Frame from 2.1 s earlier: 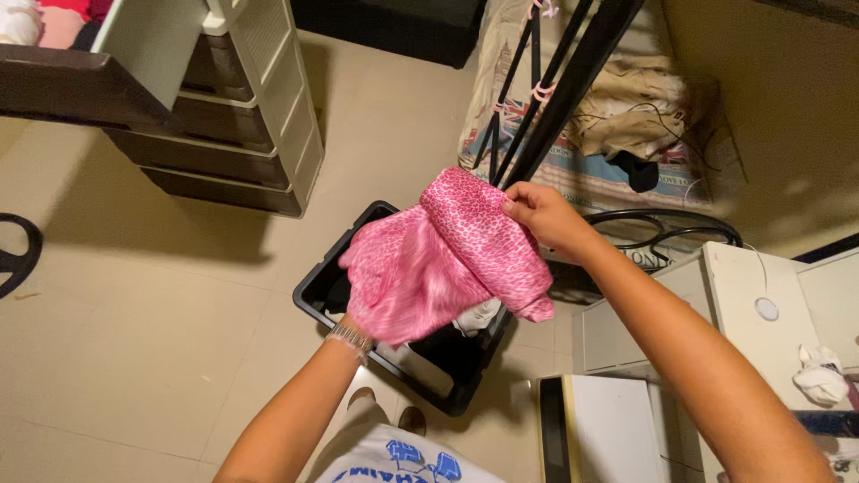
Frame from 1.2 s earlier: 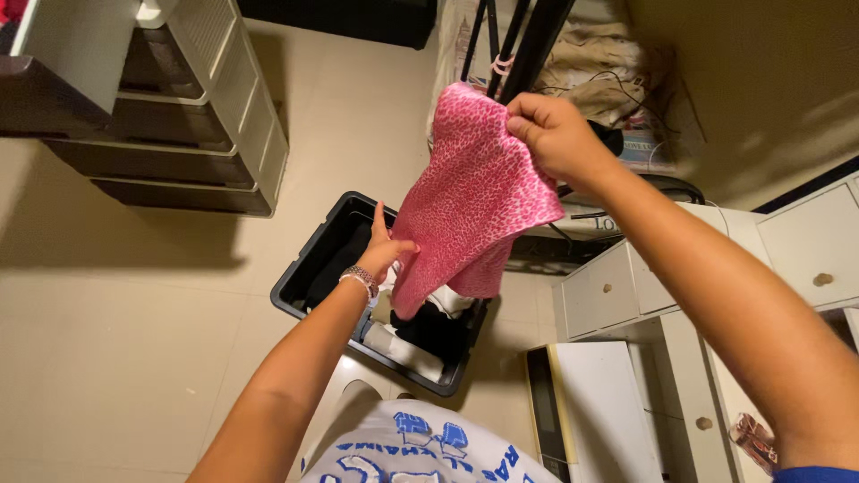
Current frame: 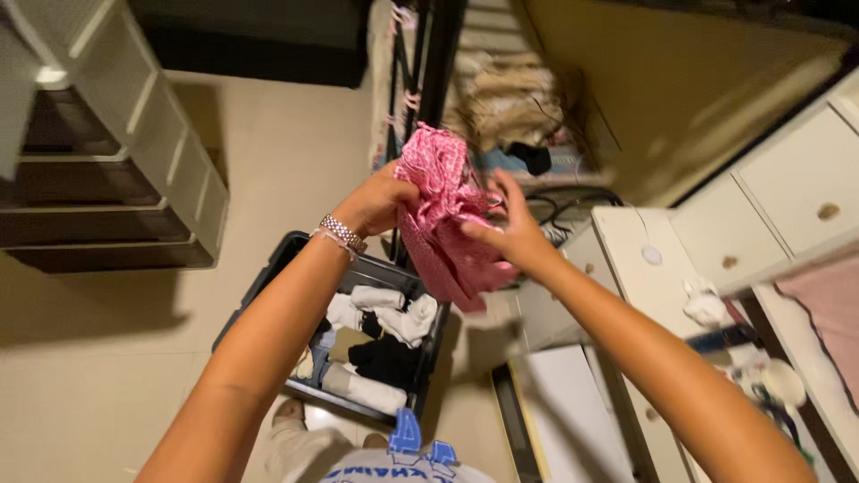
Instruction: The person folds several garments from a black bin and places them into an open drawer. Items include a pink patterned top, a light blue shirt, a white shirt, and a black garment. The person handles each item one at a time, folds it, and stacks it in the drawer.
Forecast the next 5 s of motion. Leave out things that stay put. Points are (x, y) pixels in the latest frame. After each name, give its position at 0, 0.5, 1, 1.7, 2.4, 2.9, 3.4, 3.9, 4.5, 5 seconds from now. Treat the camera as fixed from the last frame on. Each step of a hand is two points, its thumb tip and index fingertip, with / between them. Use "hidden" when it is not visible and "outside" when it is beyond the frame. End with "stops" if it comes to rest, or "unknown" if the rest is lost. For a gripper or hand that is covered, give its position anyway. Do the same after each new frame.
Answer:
pink leopard-print camisole: (446, 217) (376, 250) (322, 222) (315, 269) (325, 325) (189, 313) (171, 278) (270, 251) (388, 257) (388, 292)
left hand: (418, 202)/(436, 173) (304, 175)/(304, 139) (230, 134)/(229, 132) (340, 156)/(329, 155) (221, 85)/(254, 103) (27, 44)/(108, 88) outside (47, 131)/(25, 147) (154, 170)/(171, 158) (245, 258)/(237, 220)
right hand: (477, 234)/(493, 193) (425, 147)/(415, 146) (377, 156)/(379, 154) (358, 138)/(381, 129) (360, 309)/(346, 270) (265, 285)/(244, 257) (285, 281)/(276, 274) (423, 214)/(441, 188) (522, 148)/(546, 144) (552, 169)/(546, 175)

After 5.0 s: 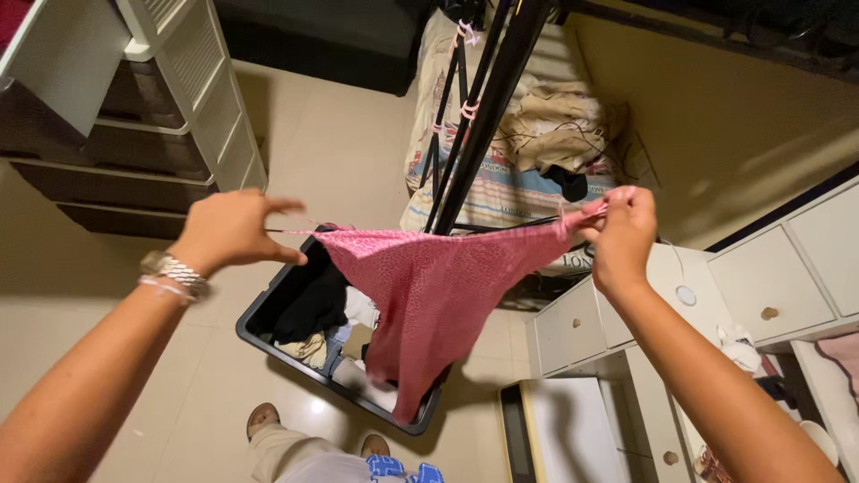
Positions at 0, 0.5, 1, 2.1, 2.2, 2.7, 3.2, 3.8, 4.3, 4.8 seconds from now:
pink leopard-print camisole: (432, 293) (383, 283) (361, 268) (414, 275) (424, 286) (449, 309) (453, 317) (430, 299) (425, 297) (433, 293)
left hand: (296, 240)/(292, 202) (241, 143)/(273, 135) (268, 179)/(271, 170) (306, 193)/(310, 186) (324, 195)/(335, 184) (369, 207)/(370, 206) (355, 231)/(381, 229) (310, 224)/(315, 222) (369, 243)/(379, 250) (419, 272)/(430, 252)
right hand: (615, 188)/(607, 194) (528, 257)/(521, 247) (469, 271)/(465, 273) (547, 301)/(547, 277) (575, 293)/(559, 273) (607, 389)/(593, 363) (585, 385)/(599, 347) (602, 284)/(591, 281) (524, 275)/(508, 274) (472, 268)/(468, 250)

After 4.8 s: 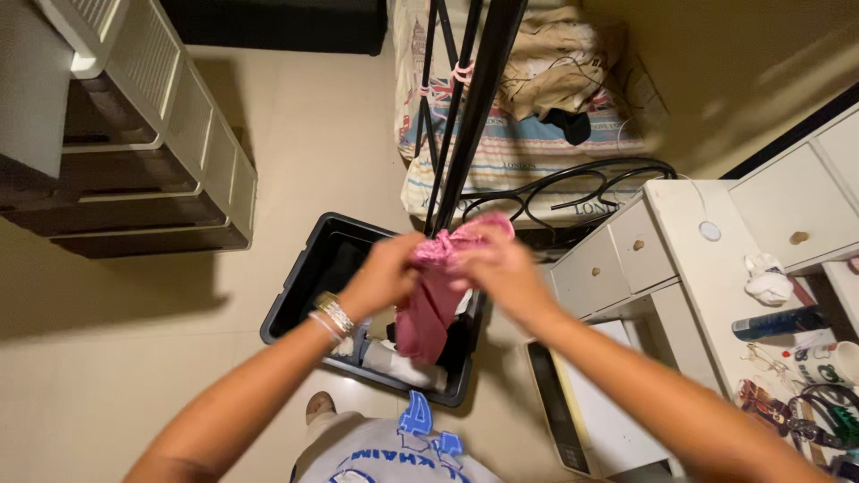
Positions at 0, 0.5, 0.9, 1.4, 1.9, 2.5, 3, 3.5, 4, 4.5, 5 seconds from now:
pink leopard-print camisole: (435, 288) (450, 288) (478, 297) (485, 289) (488, 311) (472, 311) (467, 304) (451, 295) (430, 278) (438, 275) (465, 311)
left hand: (417, 269)/(425, 247) (416, 221)/(430, 215) (433, 215)/(447, 215) (449, 255)/(469, 256) (464, 260)/(484, 251) (446, 247)/(446, 240) (445, 281)/(445, 264) (435, 260)/(426, 258) (422, 207)/(442, 209) (419, 224)/(420, 241) (432, 275)/(441, 270)
right hand: (471, 257)/(464, 238) (441, 315)/(478, 232) (528, 240)/(512, 219) (548, 302)/(529, 278) (544, 324)/(529, 295) (524, 282)/(569, 244) (488, 283)/(484, 274) (494, 290)/(499, 284) (484, 249)/(475, 248) (486, 284)/(473, 229) (527, 299)/(514, 292)

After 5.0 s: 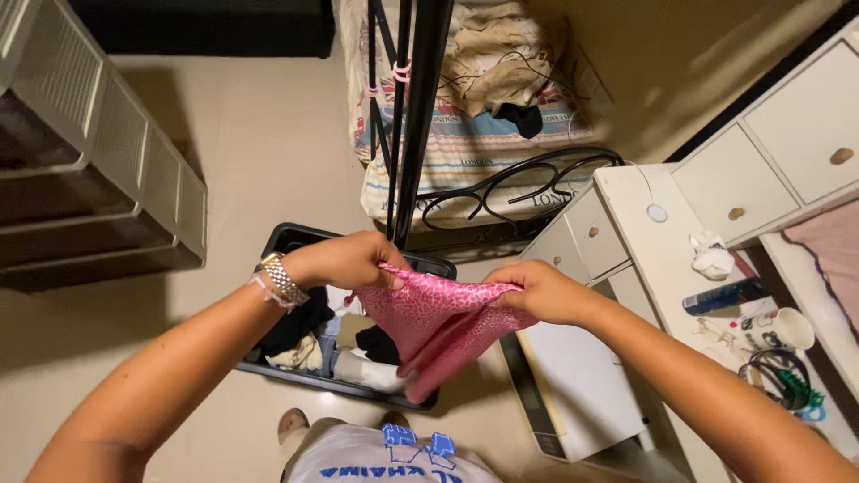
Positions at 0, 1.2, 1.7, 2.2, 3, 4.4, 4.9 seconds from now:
pink leopard-print camisole: (436, 319) (394, 304) (402, 281) (433, 255) (450, 291) (409, 297) (422, 309)
left hand: (400, 286)/(409, 280) (350, 298)/(355, 268) (332, 249)/(340, 252) (356, 213)/(367, 209) (387, 267)/(383, 259) (350, 241)/(356, 240) (346, 306)/(339, 297)
right hand: (497, 301)/(483, 296) (458, 286)/(445, 259) (468, 265)/(464, 262) (490, 233)/(490, 232) (528, 269)/(521, 260) (510, 279)/(492, 248) (508, 326)/(500, 296)

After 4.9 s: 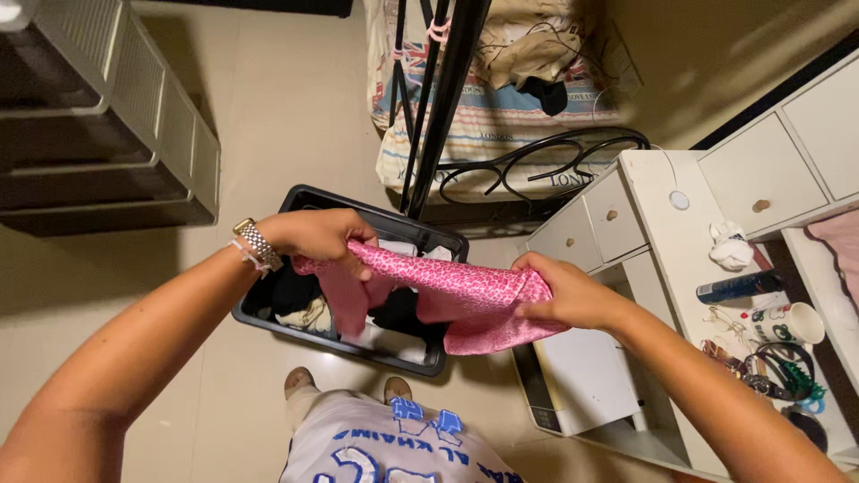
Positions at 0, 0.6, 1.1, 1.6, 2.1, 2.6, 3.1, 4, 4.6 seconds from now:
pink leopard-print camisole: (440, 288) (458, 322) (432, 263) (445, 285) (464, 331) (478, 314) (453, 305) (435, 285) (476, 285)
left hand: (366, 280)/(359, 271) (358, 263)/(370, 261) (354, 281)/(347, 265) (374, 260)/(391, 247) (412, 258)/(413, 270) (396, 302)/(404, 270) (358, 279)/(361, 268) (334, 237)/(342, 236) (411, 236)/(413, 242)
right hand: (525, 313)/(519, 282) (540, 283)/(526, 281) (515, 293)/(511, 276) (548, 320)/(532, 306) (556, 345)/(546, 347) (565, 295)/(555, 292) (525, 319)/(520, 304) (494, 311)/(493, 293) (561, 291)/(546, 277)

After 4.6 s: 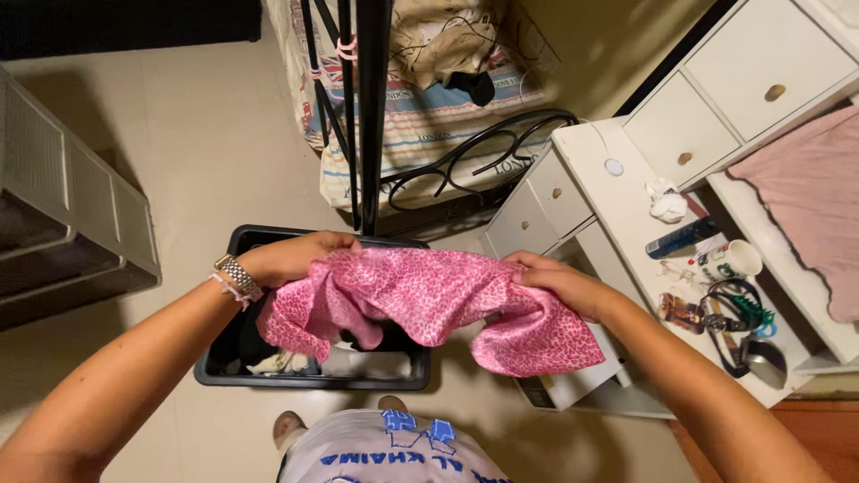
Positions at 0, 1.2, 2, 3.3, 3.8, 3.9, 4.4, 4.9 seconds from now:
pink leopard-print camisole: (432, 298) (369, 307) (315, 256) (415, 253) (372, 265) (362, 265) (310, 293) (286, 299)
left hand: (356, 266)/(361, 269) (261, 320)/(266, 268) (184, 249)/(197, 207) (290, 261)/(297, 248) (272, 234)/(283, 215) (267, 227)/(278, 210) (250, 233)/(271, 223) (221, 281)/(240, 264)
right hand: (513, 285)/(498, 272) (463, 313)/(467, 249) (414, 275)/(405, 213) (505, 240)/(491, 235) (457, 295)/(450, 276) (444, 320)/(440, 287) (360, 324)/(350, 323) (347, 288)/(334, 276)

